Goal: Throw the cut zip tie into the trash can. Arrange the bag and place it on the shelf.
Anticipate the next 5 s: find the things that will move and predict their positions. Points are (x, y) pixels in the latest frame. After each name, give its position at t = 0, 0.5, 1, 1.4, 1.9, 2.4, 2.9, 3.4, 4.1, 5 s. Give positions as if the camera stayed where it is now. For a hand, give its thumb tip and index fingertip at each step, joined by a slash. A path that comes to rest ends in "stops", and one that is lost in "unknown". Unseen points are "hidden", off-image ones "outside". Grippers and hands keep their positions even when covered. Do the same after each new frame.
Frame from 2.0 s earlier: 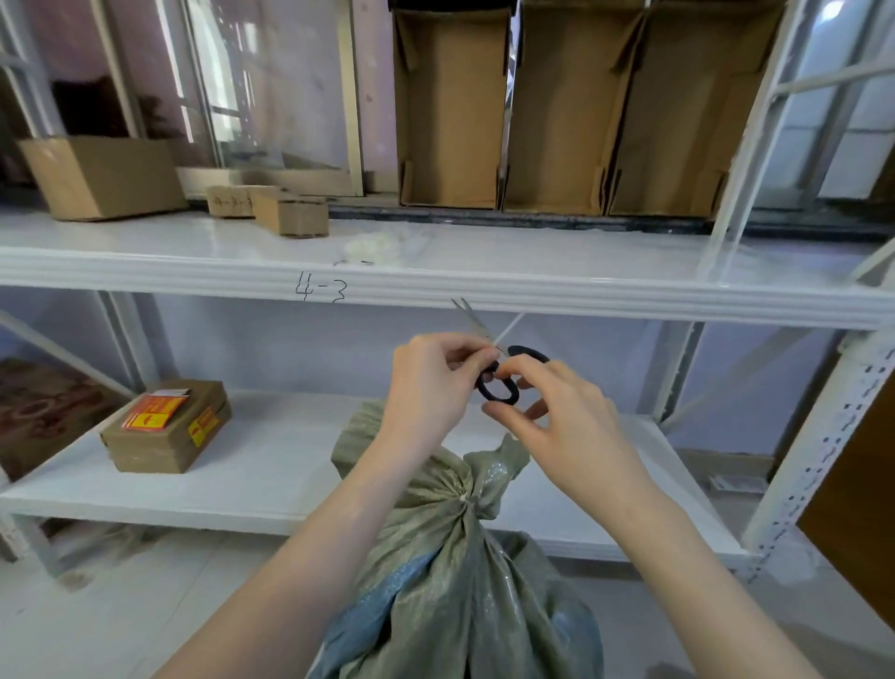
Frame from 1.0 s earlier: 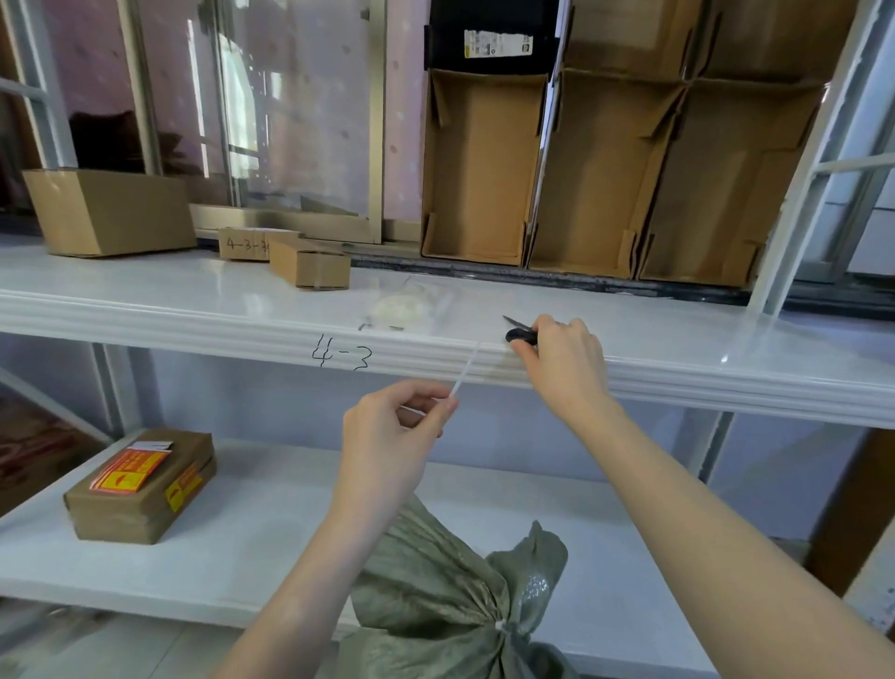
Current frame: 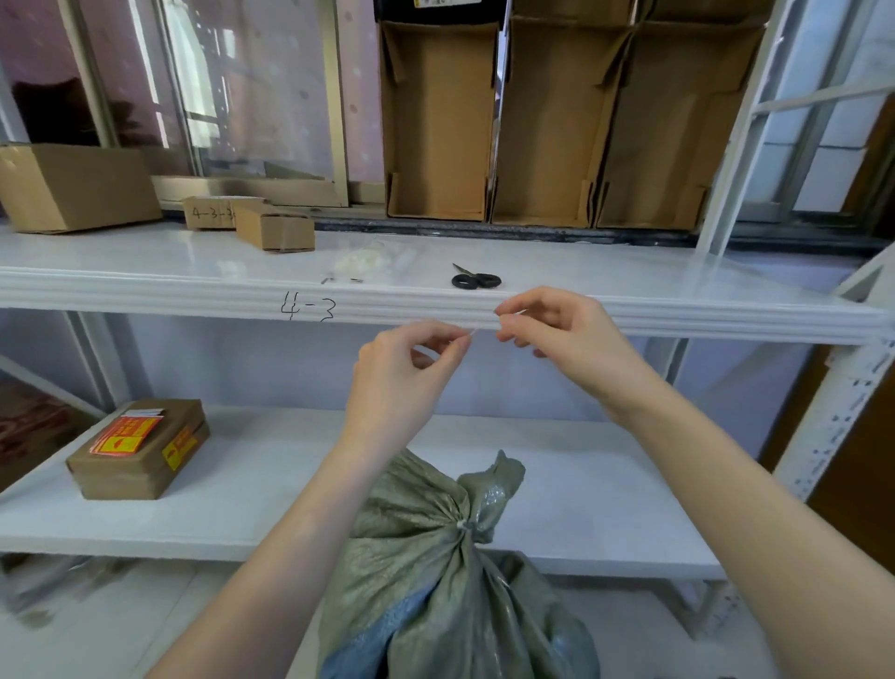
thin white zip tie piece: (484, 328) (577, 444) (697, 567) (775, 644) outside hidden hidden hidden hidden hidden
green woven sack: (447, 595) (447, 595) (447, 595) (447, 595) (447, 595) (447, 595) (447, 595) (447, 595) (447, 595) outside
left hand: (466, 336)/(472, 344) (539, 443)/(553, 444) (659, 554)/(674, 529) (733, 649)/(744, 613) outside outside/(778, 677) (730, 625)/(747, 572) (594, 522)/(608, 462) (429, 500)/(429, 438) (476, 641)/(446, 546)
right hand: (501, 318)/(494, 314) (592, 419)/(595, 426) (719, 536)/(717, 545) (791, 635)/(776, 636) outside outside (768, 634)/(778, 590) (651, 525)/(662, 476) (486, 504)/(498, 455) (439, 577)/(460, 560)

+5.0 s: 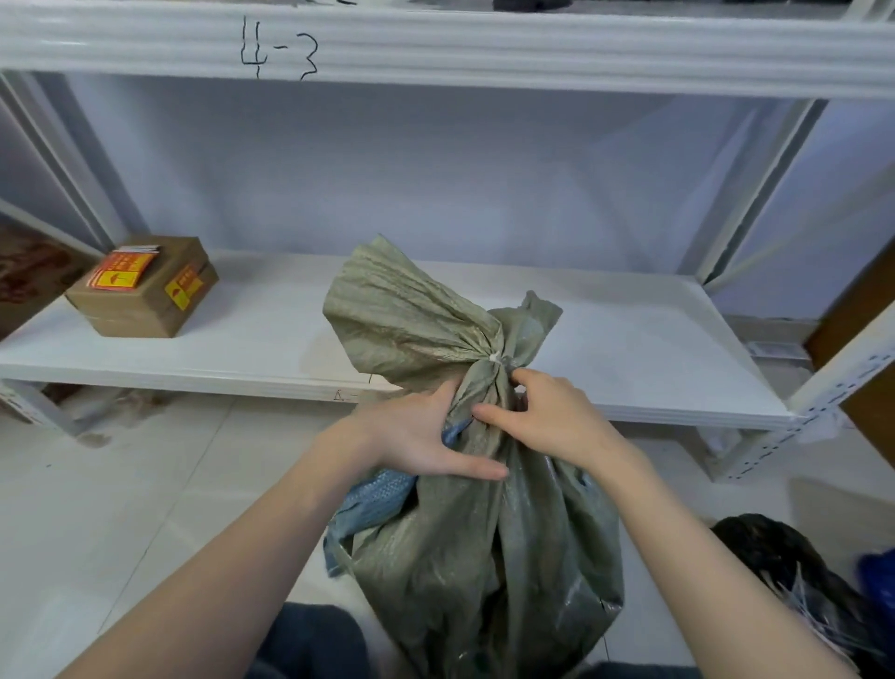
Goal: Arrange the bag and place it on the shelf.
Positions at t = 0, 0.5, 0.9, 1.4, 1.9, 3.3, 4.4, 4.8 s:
green woven sack: (482, 511) (486, 512) (485, 507) (483, 511) (476, 464) (529, 275) (500, 283) (495, 260)
left hand: (511, 469)/(475, 379) (555, 447)/(472, 379) (516, 419)/(487, 404) (508, 368)/(482, 372) (542, 304)/(512, 308) outside (529, 457)/(530, 321) (505, 385)/(520, 275)
right hand: (468, 407)/(491, 393) (511, 381)/(517, 368) (505, 397)/(496, 359) (468, 459)/(509, 358) (489, 399)/(536, 315) (519, 354)/(548, 191) (537, 280)/(536, 180) (545, 282)/(552, 210)

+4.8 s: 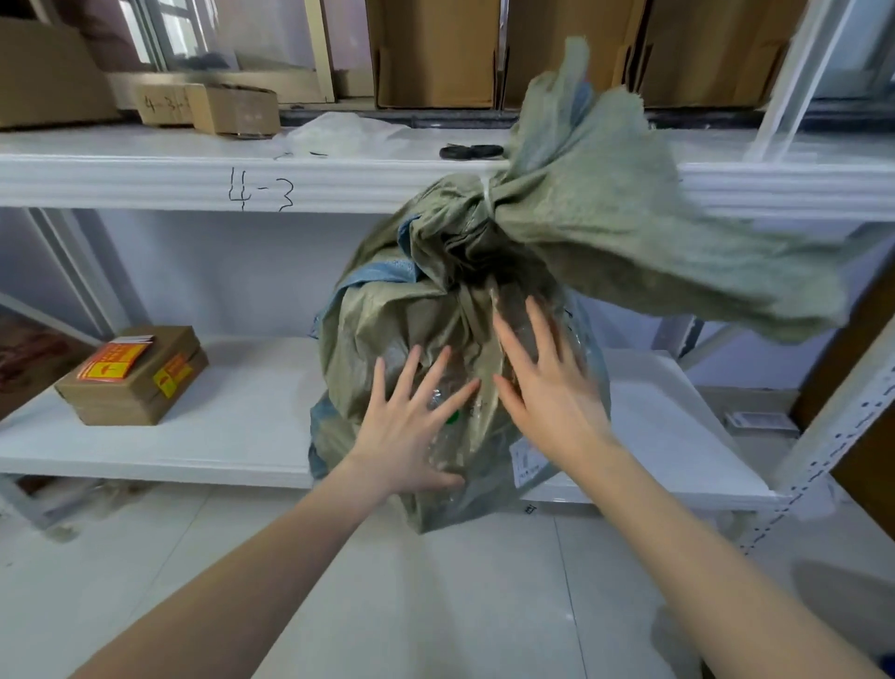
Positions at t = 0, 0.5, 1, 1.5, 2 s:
green woven sack: (461, 350) (458, 336) (459, 335) (460, 322) (467, 332)
left hand: (468, 476)/(477, 370) (404, 410)/(385, 327) (422, 423)/(393, 327) (433, 396)/(397, 317) (429, 386)/(401, 295)
right hand: (499, 377)/(500, 312) (444, 438)/(426, 398) (478, 421)/(471, 349) (481, 388)/(470, 328) (490, 402)/(475, 326)

